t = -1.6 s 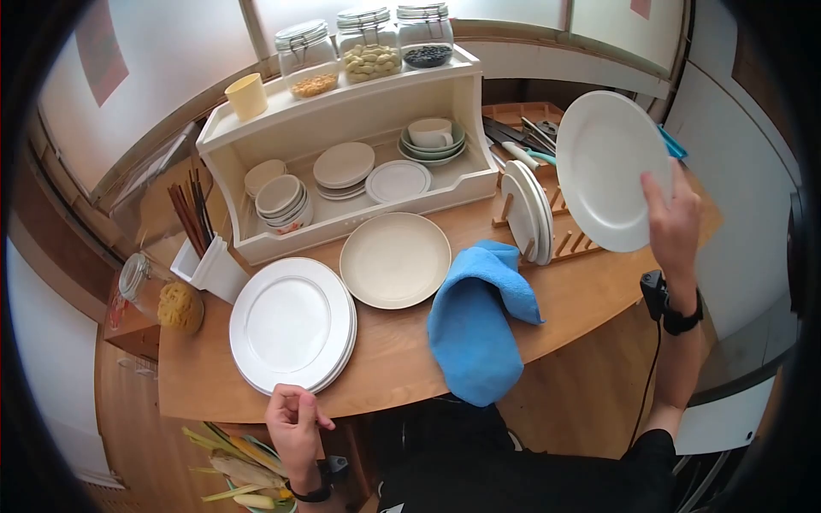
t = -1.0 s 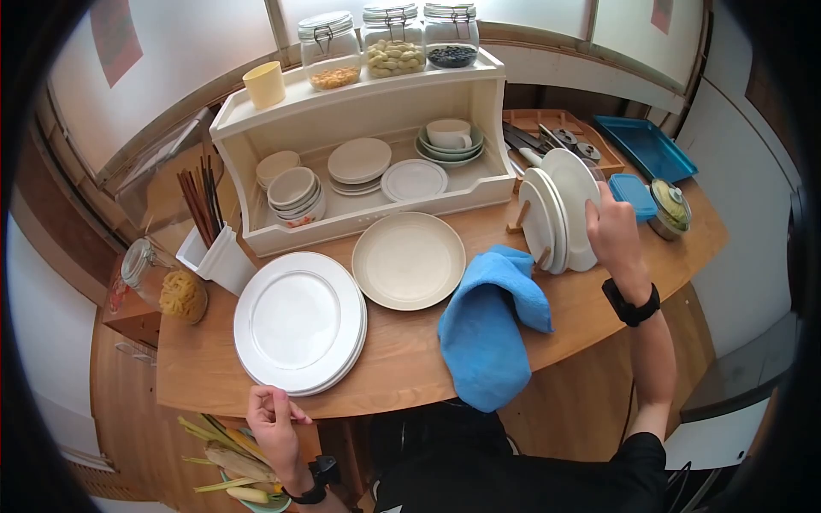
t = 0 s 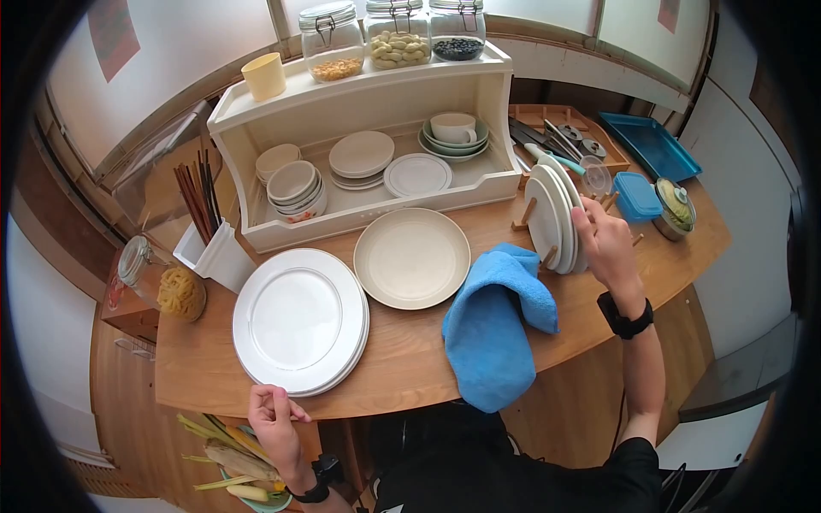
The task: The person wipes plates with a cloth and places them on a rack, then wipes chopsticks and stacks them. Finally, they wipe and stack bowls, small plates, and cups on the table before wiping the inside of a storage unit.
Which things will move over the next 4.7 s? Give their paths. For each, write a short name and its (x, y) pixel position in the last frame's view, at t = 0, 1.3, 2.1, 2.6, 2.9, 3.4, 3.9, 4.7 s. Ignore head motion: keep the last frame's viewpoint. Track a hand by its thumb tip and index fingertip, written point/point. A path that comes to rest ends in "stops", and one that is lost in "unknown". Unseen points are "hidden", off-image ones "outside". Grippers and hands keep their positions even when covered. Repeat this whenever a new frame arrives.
medium off-white plate: (568, 209) (585, 210) stops
large silver-rimmed white plate: (298, 321) (298, 321) (292, 324) (282, 325) (266, 333) (390, 324) (412, 319) (424, 394)
blue cloth: (495, 324) (495, 324) (495, 324) (494, 318) (492, 313) (444, 381) (504, 357) (536, 381)
left hand: (277, 386)/(281, 394) (269, 380)/(273, 383) (253, 360)/(245, 370) (233, 355)/(227, 354) (222, 371)/(208, 355) (345, 396)/(303, 365) (348, 399)/(312, 363) (289, 465)/(348, 378)
right hand: (577, 208)/(577, 202) (599, 216)/(602, 209) (609, 255)/(628, 235) (472, 381)/(485, 349) (484, 363)/(484, 350) (410, 428)/(367, 419) (484, 359)/(539, 313) (501, 424)/(518, 365)

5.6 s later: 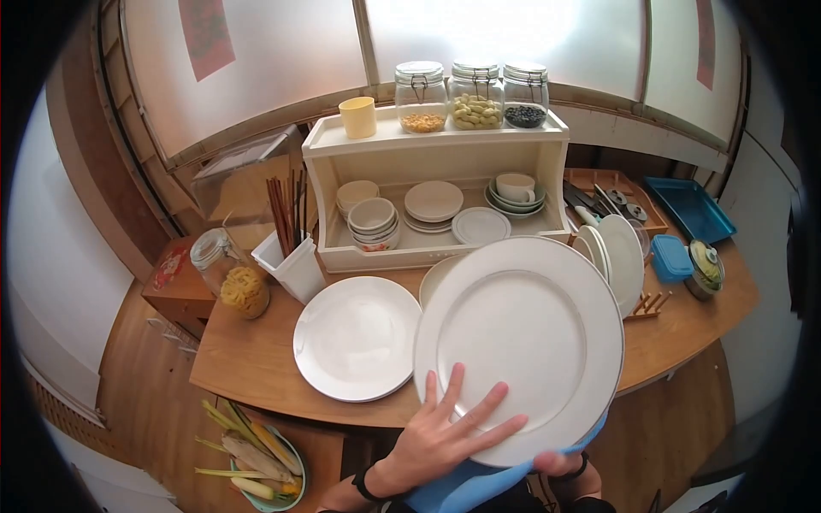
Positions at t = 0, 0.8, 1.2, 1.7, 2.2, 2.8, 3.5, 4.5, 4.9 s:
large silver-rimmed white plate: (518, 349) (457, 360) (429, 352) (483, 324) (373, 332) (555, 340) (702, 268) (656, 256) (640, 260)
blue cloth: (494, 480) (543, 423) (540, 339) (457, 382) (536, 357) stops
left hand: (482, 430)/(521, 411) (395, 462)/(399, 411) (405, 432)/(388, 397) (438, 438)/(433, 404) (357, 416)/(318, 381) (484, 423)/(476, 378) (489, 440)/(493, 399) stops
right hand: (532, 452)/(528, 393) (561, 371)/(553, 356) (501, 394)/(503, 364) (460, 410)/(418, 388) (516, 354)/(515, 314) (624, 395)/(628, 362) (719, 306)/(716, 303) (673, 282)/(681, 259) (655, 284)/(662, 261)

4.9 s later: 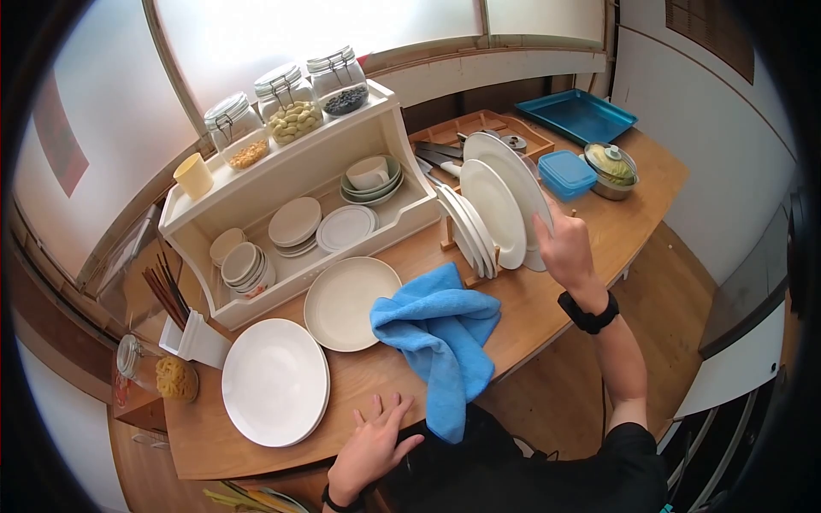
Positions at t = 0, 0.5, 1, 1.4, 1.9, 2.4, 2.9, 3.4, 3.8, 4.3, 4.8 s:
large silver-rimmed white plate: (512, 196) (504, 193) (501, 195) (483, 205) (503, 195) (520, 193) (527, 190) stops
right hand: (537, 217)/(537, 188) (523, 203)/(526, 188) (520, 216)/(527, 199) (510, 233)/(515, 214) (531, 209)/(532, 196) (553, 198)/(553, 196) (511, 260)/(511, 227) (515, 242)/(518, 224) (521, 237)/(527, 224) (484, 309)/(503, 289) (441, 378)/(447, 365)

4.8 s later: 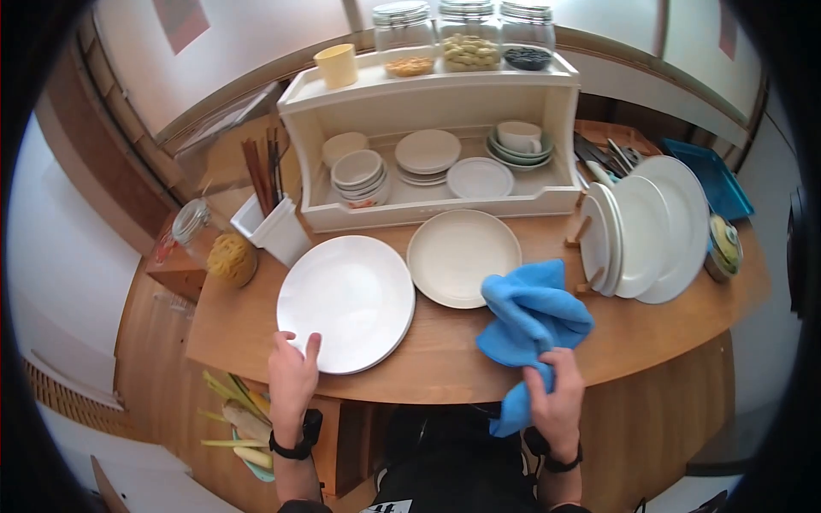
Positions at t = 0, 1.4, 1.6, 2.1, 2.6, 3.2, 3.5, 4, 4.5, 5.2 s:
large smooth rimless white plate: (345, 303) (335, 310) (374, 306) (418, 302) (401, 309) (415, 321) (380, 279) (384, 297) (392, 293) hidden
blue cloth: (532, 327) (389, 362) (407, 351) (510, 351) (488, 324) (479, 255) (480, 363) (502, 370) (522, 348) (522, 348)
left hand: (315, 338)/(290, 338) (289, 380)/(264, 352) (318, 376)/(290, 343) (349, 368)/(344, 337) (318, 368)/(327, 344) (336, 382)/(331, 351) (315, 373)/(307, 339) (303, 348)/(308, 322) (366, 397)/(332, 338) (731, 269)/(754, 241)
right hand: (527, 373)/(540, 364) (379, 425)/(355, 385) (413, 399)/(395, 362) (507, 351)/(517, 317) (464, 392)/(442, 370) (442, 317)/(445, 287) (475, 348)/(484, 291) (505, 368)/(497, 346) (545, 378)/(565, 343) unknown

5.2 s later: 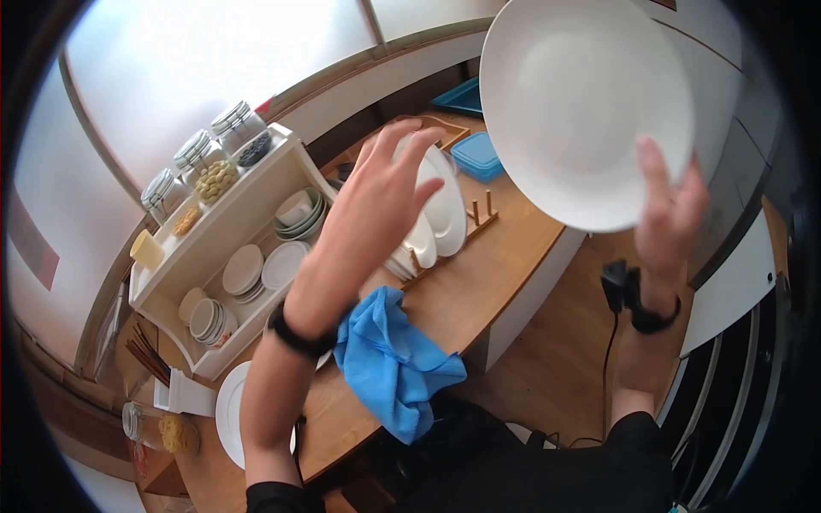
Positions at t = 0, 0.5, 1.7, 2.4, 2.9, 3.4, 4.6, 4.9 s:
large silver-rimmed white plate: (440, 203) (431, 204) (432, 200) (435, 202) (430, 202) (436, 203) (416, 187) (416, 187)
large smooth rimless white plate: (586, 113) (491, 134) (447, 168) (441, 174) (440, 175) (445, 175) (424, 175) (424, 175)
left hand: (436, 180)/(438, 134) (429, 167)/(431, 159) (432, 173)/(438, 155) (439, 180)/(441, 151) (426, 177)/(424, 162) (431, 176)/(437, 146) (293, 263)/(280, 249) (228, 431)/(223, 440)
right hand: (651, 140)/(646, 121) (521, 143)/(519, 114) (457, 161)/(456, 143) (453, 171)/(457, 166) (457, 180)/(463, 171) (457, 172)/(462, 159) (395, 369)/(383, 332) (404, 398)/(386, 373)

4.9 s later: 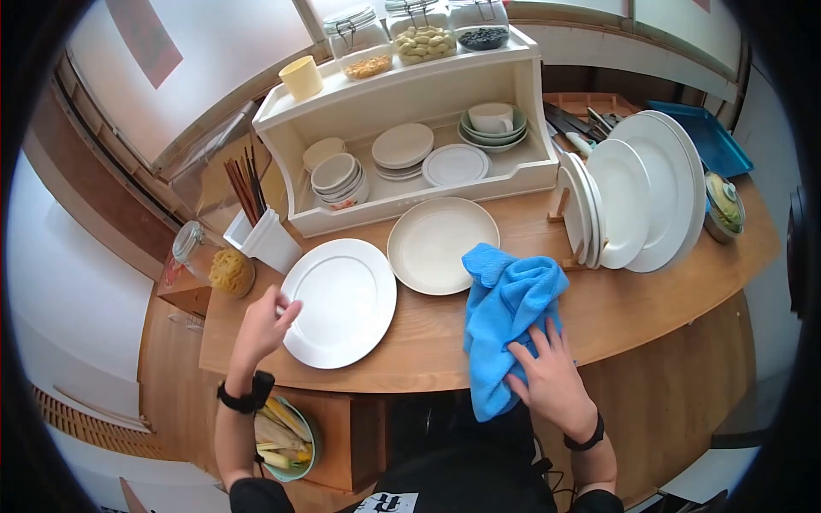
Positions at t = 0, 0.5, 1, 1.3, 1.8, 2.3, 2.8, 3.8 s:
white plate with wide rim: (337, 303) (325, 302) (321, 321) (296, 325) (343, 315) (327, 293) (219, 383) (308, 308)
blue cloth: (511, 323) (541, 327) (415, 363) (322, 353) (349, 263) (478, 332) (417, 337) (326, 343)
left hand: (298, 305)/(284, 310) (294, 336)/(293, 337) (294, 377)/(288, 351) (315, 397)/(303, 366) (338, 394)/(315, 352) (339, 372)/(324, 331) (207, 439)/(258, 370) (387, 409)/(372, 361)
right hand: (509, 379)/(513, 345) (558, 351)/(566, 345) (415, 403)/(424, 377) (357, 400)/(327, 376) (359, 331)/(313, 283) (407, 345)/(413, 307) (417, 397)/(400, 373) (299, 384)/(217, 368)

